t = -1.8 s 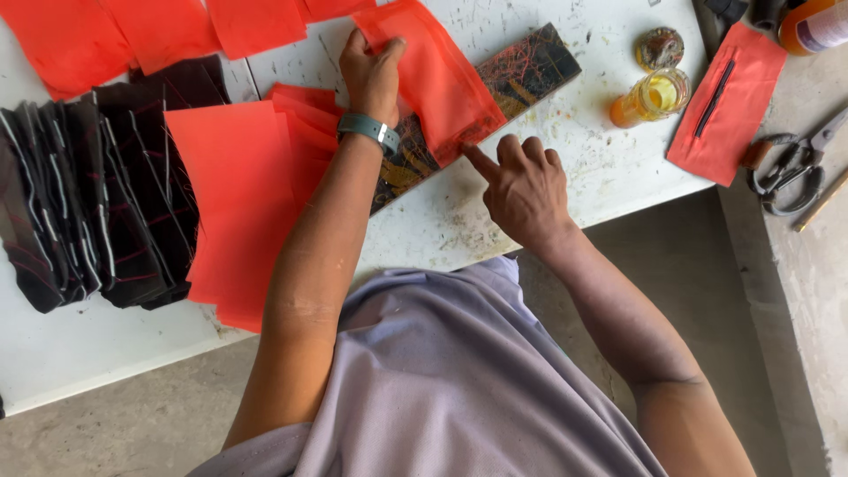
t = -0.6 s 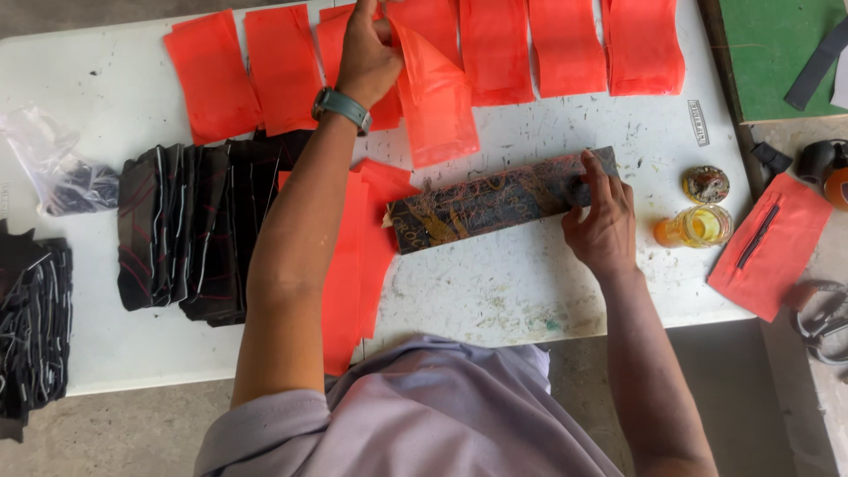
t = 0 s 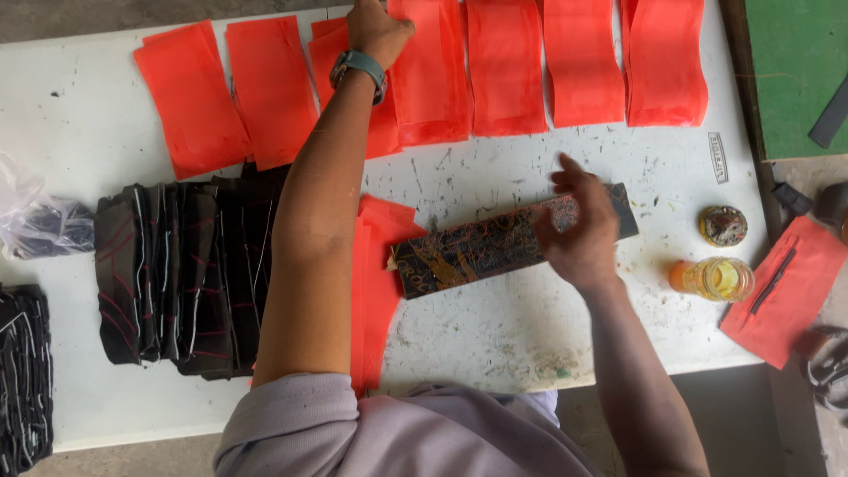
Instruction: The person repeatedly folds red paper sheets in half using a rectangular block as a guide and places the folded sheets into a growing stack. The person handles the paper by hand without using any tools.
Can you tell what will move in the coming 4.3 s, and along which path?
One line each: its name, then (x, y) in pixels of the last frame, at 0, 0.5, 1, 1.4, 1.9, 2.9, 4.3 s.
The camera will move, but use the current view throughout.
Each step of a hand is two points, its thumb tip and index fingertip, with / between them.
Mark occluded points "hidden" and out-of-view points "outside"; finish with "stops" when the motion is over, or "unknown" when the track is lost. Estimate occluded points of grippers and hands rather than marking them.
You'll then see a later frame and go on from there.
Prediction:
red rectangular sheet: (431, 73) (422, 73) (413, 92) (428, 131) stops
red rectangular sheet: (359, 298) (359, 298) (359, 298) (316, 331) (419, 243) (530, 245) (535, 237)
left hand: (408, 21)/outside (403, 48)/outside (313, 29)/(295, 35) (295, 272)/(270, 267) (394, 278)/(387, 263) (475, 263)/(463, 227) (479, 266)/(466, 222)
right hand: (549, 209)/(561, 156) (426, 116)/(422, 49) (420, 110)/(404, 68) (403, 128)/(405, 67) (467, 307)/(533, 188) (622, 258)/(674, 213) (600, 336)/(602, 254)

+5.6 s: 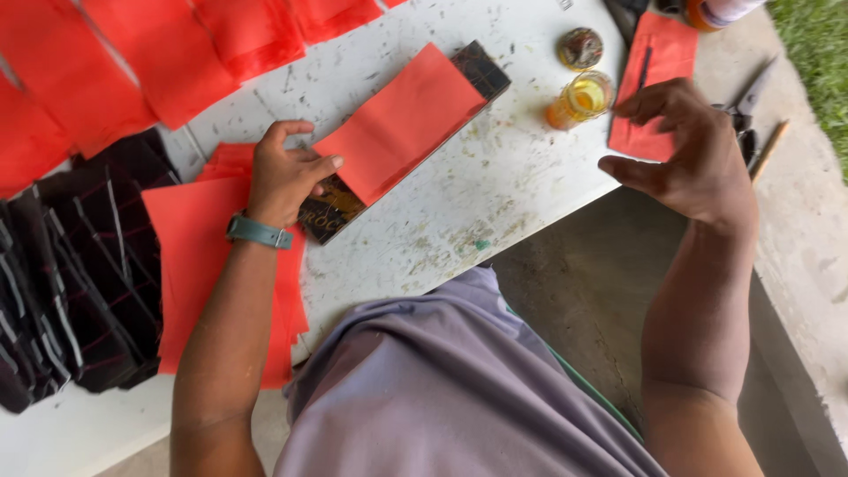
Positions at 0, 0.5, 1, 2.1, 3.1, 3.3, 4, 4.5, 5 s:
red rectangular sheet: (399, 123) (397, 121) (401, 121) (397, 128) (468, 120) (452, 115) (372, 97) stops
left hand: (339, 158)/(313, 127) (337, 158)/(310, 127) (330, 149)/(308, 127) (348, 93)/(327, 88) (446, 122)/(430, 109) (434, 57)/(418, 34) (314, 51)/(291, 38) (320, 47)/(285, 31) (319, 49)/(288, 26)
right hand: (595, 171)/(610, 96) (455, 204)/(454, 118) (470, 166)/(475, 97) (411, 247)/(369, 192) (511, 87)/(501, 32) (558, 104)/(563, 70) (540, 165)/(555, 101) (429, 238)/(406, 154) (429, 229)/(402, 152)

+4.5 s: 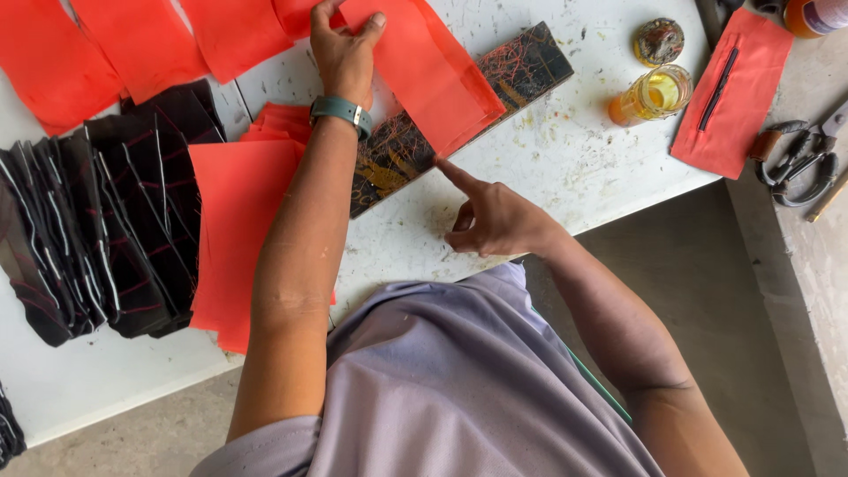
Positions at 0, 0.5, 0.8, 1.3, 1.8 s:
right hand: (467, 225)/(454, 137) (467, 217)/(449, 135) (491, 194)/(458, 136) (487, 197)/(474, 133) (484, 191)/(460, 138)

